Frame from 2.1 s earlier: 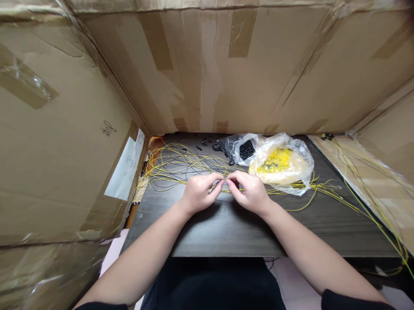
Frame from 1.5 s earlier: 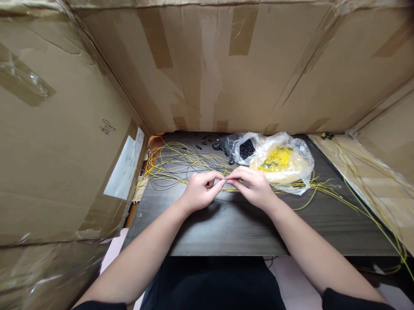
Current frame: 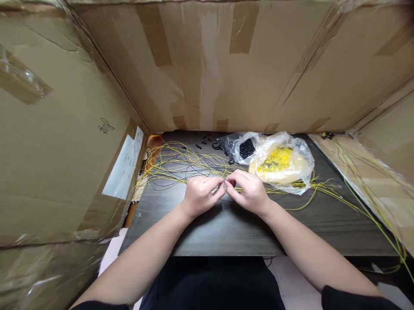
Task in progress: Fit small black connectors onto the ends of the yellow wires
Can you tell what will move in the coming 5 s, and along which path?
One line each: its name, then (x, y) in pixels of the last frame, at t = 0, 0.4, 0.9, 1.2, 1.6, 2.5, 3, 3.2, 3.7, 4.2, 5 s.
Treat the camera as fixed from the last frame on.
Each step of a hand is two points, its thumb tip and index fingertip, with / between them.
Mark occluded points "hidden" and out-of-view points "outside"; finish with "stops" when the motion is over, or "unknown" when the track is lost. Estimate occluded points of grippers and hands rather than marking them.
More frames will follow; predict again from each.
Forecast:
right hand: (228, 184)/(227, 186) (228, 184)/(224, 182) (229, 183)/(224, 181) (228, 185)/(226, 184) (228, 185)/(227, 184) (221, 183)/(219, 178) (227, 179)/(223, 177) (234, 173)/(232, 170) (229, 183)/(225, 177) stops

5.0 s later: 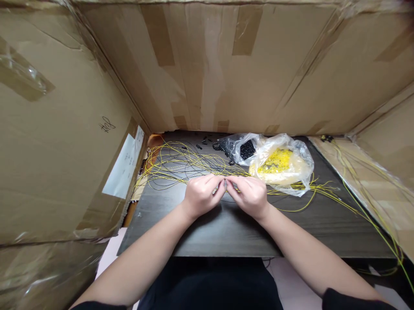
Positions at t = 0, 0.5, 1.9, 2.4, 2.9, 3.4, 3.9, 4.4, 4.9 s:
thin yellow wire: (224, 177) (224, 178) (220, 180) (215, 174) (219, 175) (223, 177) (221, 175) (219, 174) (222, 175)
left hand: (223, 185)/(225, 182) (223, 184)/(222, 186) (219, 183)/(218, 186) (214, 179)/(216, 179) (218, 182)/(220, 180) (220, 184)/(222, 183) (219, 183)/(220, 181) (215, 179)/(219, 176) (217, 182)/(220, 177)
right hand: (228, 185)/(226, 180) (228, 186)/(225, 181) (226, 192)/(217, 186) (236, 177)/(231, 157) (232, 177)/(231, 160) (231, 180)/(226, 179) (227, 184)/(221, 177) (227, 183)/(222, 178) (227, 184)/(228, 179)

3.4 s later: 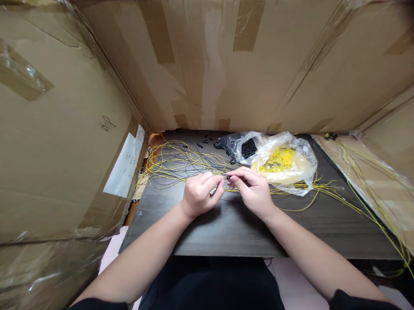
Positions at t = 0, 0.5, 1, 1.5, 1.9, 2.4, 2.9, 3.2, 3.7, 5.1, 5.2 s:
left hand: (221, 183)/(223, 182) (220, 181)/(221, 180) (216, 178)/(220, 175) (218, 181)/(221, 176) (219, 183)/(223, 176) (222, 183)/(224, 178) (220, 182)/(223, 175) (220, 182)/(223, 175) (221, 182)/(224, 175) (222, 182)/(221, 182) (221, 181)/(221, 181)
right hand: (232, 179)/(227, 177) (228, 183)/(221, 176) (228, 182)/(223, 177) (228, 182)/(229, 177) (231, 181)/(225, 178) (231, 183)/(226, 178) (230, 182)/(229, 167) (230, 183)/(229, 167) (229, 183)/(229, 168) (229, 181)/(229, 177) (230, 180)/(229, 177)

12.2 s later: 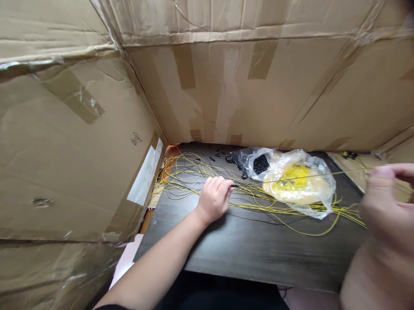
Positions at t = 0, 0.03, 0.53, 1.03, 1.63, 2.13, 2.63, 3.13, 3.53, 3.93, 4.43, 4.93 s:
thin yellow wire: (298, 177) (298, 177) (320, 179) (315, 182) (238, 188) (246, 182) (247, 183) (240, 187) stops
small black connector: (235, 185) (236, 185) (235, 189) (233, 186) (235, 189) (228, 181) (229, 182) (234, 186) stops
left hand: (232, 189)/(233, 187) (232, 189)/(233, 187) (233, 190)/(233, 189) (231, 189)/(230, 188) (232, 190)/(231, 189) (226, 185)/(225, 184) (228, 186)/(227, 186) (234, 192)/(233, 189) (234, 194)/(232, 191) stops

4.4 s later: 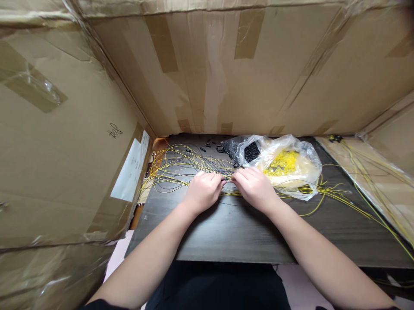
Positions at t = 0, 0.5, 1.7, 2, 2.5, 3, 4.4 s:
right hand: (233, 180)/(235, 183) (236, 179)/(235, 181) (233, 187)/(237, 189) (237, 185)/(240, 188) (245, 178)/(249, 182) (236, 185)/(237, 184) (242, 181)/(239, 181)

